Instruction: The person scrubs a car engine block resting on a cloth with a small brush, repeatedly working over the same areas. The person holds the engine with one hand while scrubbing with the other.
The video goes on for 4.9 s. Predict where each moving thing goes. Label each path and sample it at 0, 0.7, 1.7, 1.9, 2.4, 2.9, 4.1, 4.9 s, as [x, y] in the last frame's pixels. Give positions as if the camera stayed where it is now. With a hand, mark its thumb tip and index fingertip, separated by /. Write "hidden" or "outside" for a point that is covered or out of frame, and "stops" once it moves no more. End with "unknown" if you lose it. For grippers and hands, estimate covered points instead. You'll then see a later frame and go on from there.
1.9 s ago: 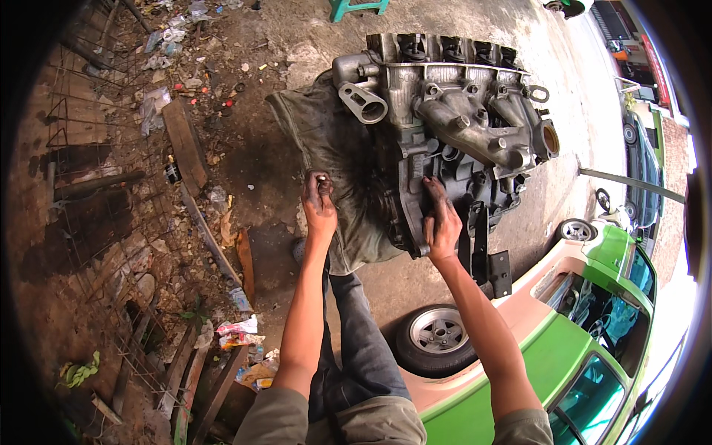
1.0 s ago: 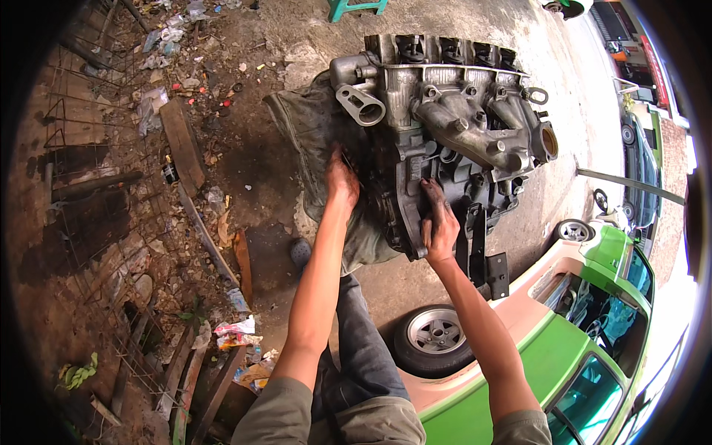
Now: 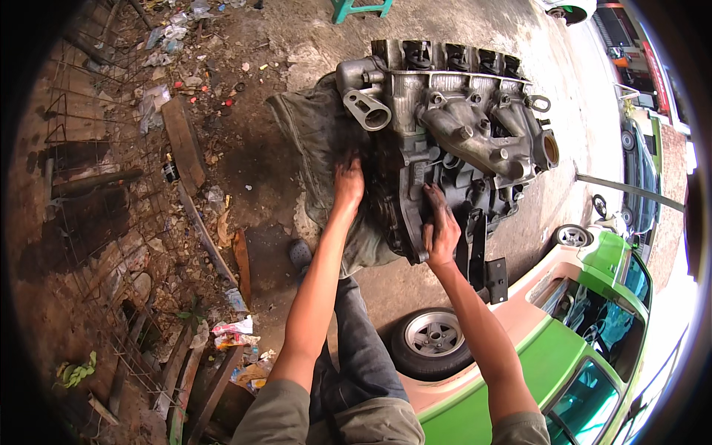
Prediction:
small thin metal hand tool: [352, 192] [341, 216] [356, 170] [356, 171] [361, 174] [364, 230] [338, 176] [339, 170]
left hand: [350, 154]/[356, 155] [341, 224]/[347, 213] [350, 148]/[348, 151] [351, 148]/[348, 151] [355, 147]/[348, 150] [366, 221]/[366, 215] [351, 169]/[353, 167] [350, 163]/[351, 166]

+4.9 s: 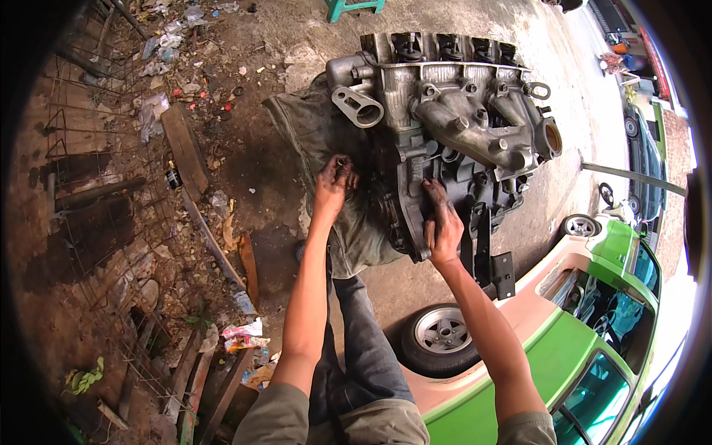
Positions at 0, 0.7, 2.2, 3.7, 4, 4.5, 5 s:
small thin metal hand tool: [338, 169] [353, 168] [357, 158] [361, 180] [365, 179] [369, 214] [329, 200]
left hand: [349, 162]/[351, 164] [346, 146]/[349, 151] [356, 158]/[352, 154] [351, 154]/[346, 156] [355, 154]/[351, 155] [370, 210]/[373, 204] [330, 190]/[337, 200]

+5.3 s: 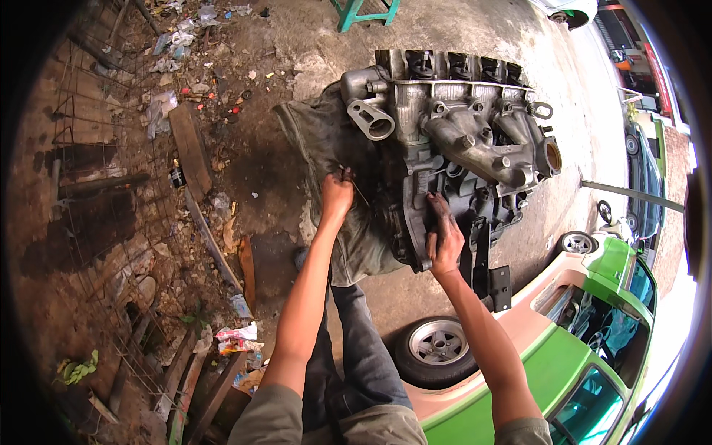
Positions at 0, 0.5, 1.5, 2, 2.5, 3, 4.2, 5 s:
small thin metal hand tool: [354, 185] [364, 166] [342, 212] [344, 200] [360, 182] [364, 181] [363, 182] [359, 186]
left hand: [347, 167]/[349, 177] [360, 163]/[356, 162] [348, 210]/[352, 209] [350, 190]/[356, 196] [358, 166]/[361, 176] [366, 164]/[366, 172] [359, 167]/[364, 173] [356, 169]/[356, 183]
right hand: [436, 232]/[432, 196] [435, 232]/[432, 195] [443, 224]/[444, 199] [388, 280]/[418, 261] [353, 254]/[389, 245] [348, 266]/[385, 247] [345, 267]/[375, 251] [345, 266]/[373, 252]

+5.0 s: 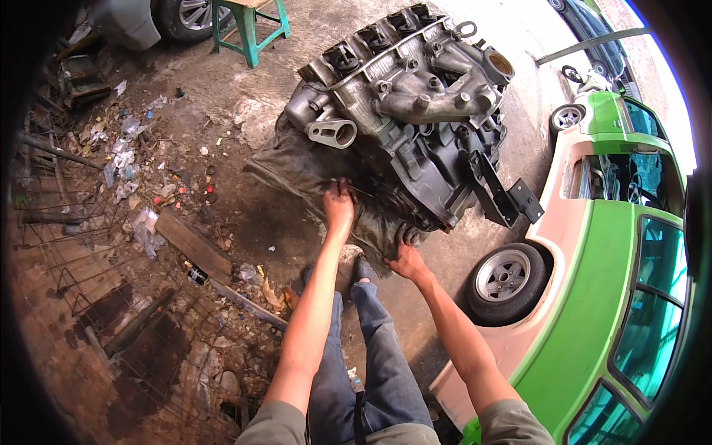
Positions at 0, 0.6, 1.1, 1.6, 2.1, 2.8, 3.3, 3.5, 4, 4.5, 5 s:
small thin metal hand tool: [355, 189] [351, 180] [353, 182] [359, 189] [379, 239] [352, 187] [356, 182] [362, 186] [370, 236] [351, 187] [360, 182]
left hand: [344, 177]/[351, 189] [341, 170]/[347, 166] [339, 170]/[344, 169] [337, 174]/[341, 174] [378, 234]/[383, 226] [338, 171]/[345, 183] [342, 164]/[340, 170] [347, 165]/[347, 175] [374, 228]/[376, 223] [341, 171]/[347, 181] [342, 167]/[344, 167]

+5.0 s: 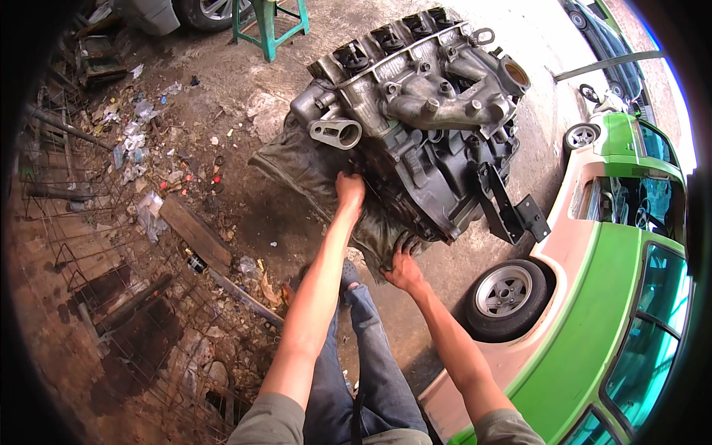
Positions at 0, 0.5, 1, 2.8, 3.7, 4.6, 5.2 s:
small thin metal hand tool: [366, 185] [368, 207] [363, 212] [387, 236] [377, 212] [363, 214] [356, 269]
left hand: [350, 168]/[351, 168] [373, 198]/[374, 199] [364, 215]/[364, 208] [388, 210]/[396, 211] [383, 216]/[378, 209] [375, 220]/[359, 201] [357, 277]/[364, 268]
right hand: [381, 271]/[400, 239] [381, 277]/[399, 246] [380, 274]/[399, 245] [392, 271]/[400, 245] [434, 197]/[433, 186] [421, 202]/[422, 177] [442, 271]/[445, 242]

